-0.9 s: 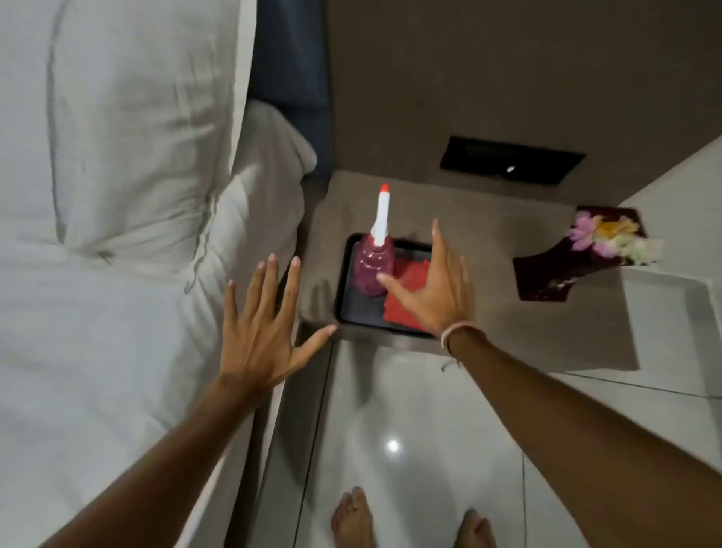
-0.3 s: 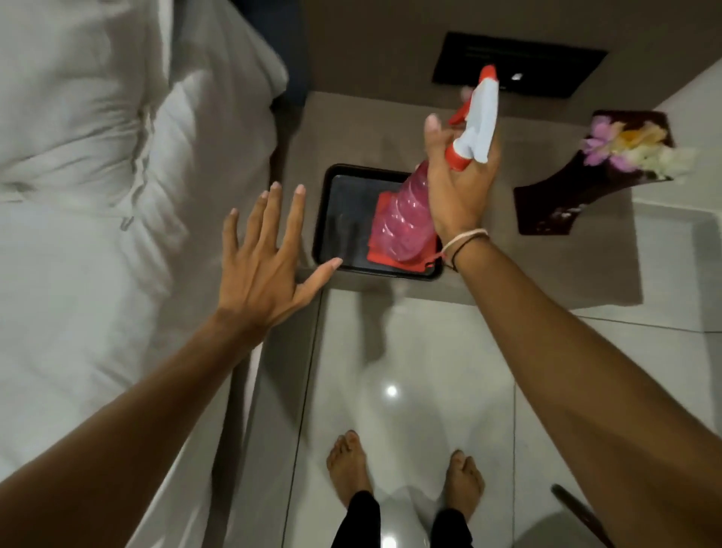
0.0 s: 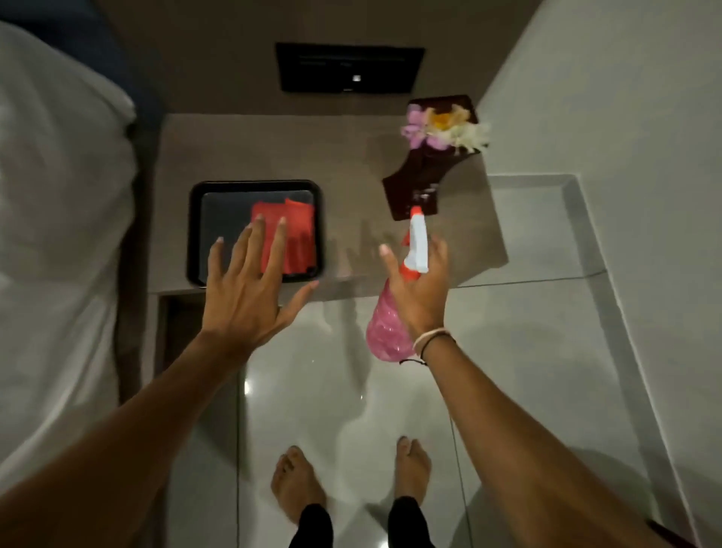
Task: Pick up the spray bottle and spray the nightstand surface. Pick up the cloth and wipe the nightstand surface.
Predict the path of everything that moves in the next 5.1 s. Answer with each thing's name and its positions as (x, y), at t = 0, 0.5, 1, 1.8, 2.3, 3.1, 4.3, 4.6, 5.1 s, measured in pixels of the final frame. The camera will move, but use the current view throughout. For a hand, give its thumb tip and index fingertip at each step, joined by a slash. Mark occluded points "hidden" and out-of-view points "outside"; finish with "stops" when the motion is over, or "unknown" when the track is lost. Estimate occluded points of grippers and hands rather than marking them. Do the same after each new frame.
pink spray bottle: (399, 299) (430, 355) (371, 354) (184, 195) (193, 197) stops
folded red cloth: (284, 236) (284, 236) (284, 236) (284, 236) (284, 236) (285, 239) (460, 271) (485, 233) (423, 209)
left hand: (310, 285)/(277, 229) (360, 312)/(321, 252) (294, 309)/(249, 258) (184, 312)/(137, 277) (206, 314)/(160, 281) (281, 236)/(257, 244) (486, 158)/(484, 102) (468, 119)/(467, 79) (464, 106)/(456, 78)
right hand: (382, 247)/(406, 239) (409, 305)/(429, 307) (351, 306)/(378, 289) (148, 154)/(174, 126) (170, 231)/(214, 159) (310, 236)/(313, 225) (467, 270)/(460, 262) (482, 234)/(498, 228) (411, 223)/(412, 195)

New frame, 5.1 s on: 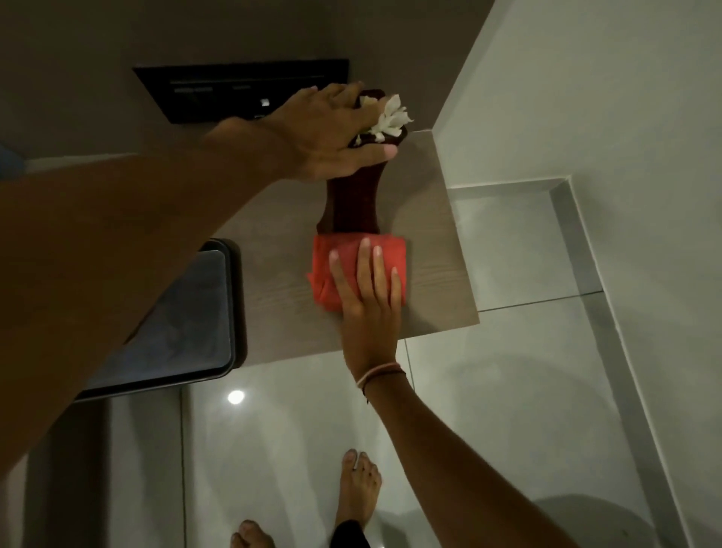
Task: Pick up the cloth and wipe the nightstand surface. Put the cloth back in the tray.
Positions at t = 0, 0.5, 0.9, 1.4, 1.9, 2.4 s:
folded red cloth: (359, 271) (354, 235) (370, 315) (398, 370) (328, 394) (186, 324)
left hand: (386, 150)/(380, 104) (387, 165)/(383, 111) (392, 171)/(395, 111) (395, 235)/(404, 163) (255, 255)/(265, 263) (165, 310)/(173, 301)
right hand: (344, 290)/(342, 254) (346, 263)/(348, 217) (365, 346)/(357, 301) (397, 383)/(408, 353) (350, 388)/(341, 356) (208, 323)/(216, 293)

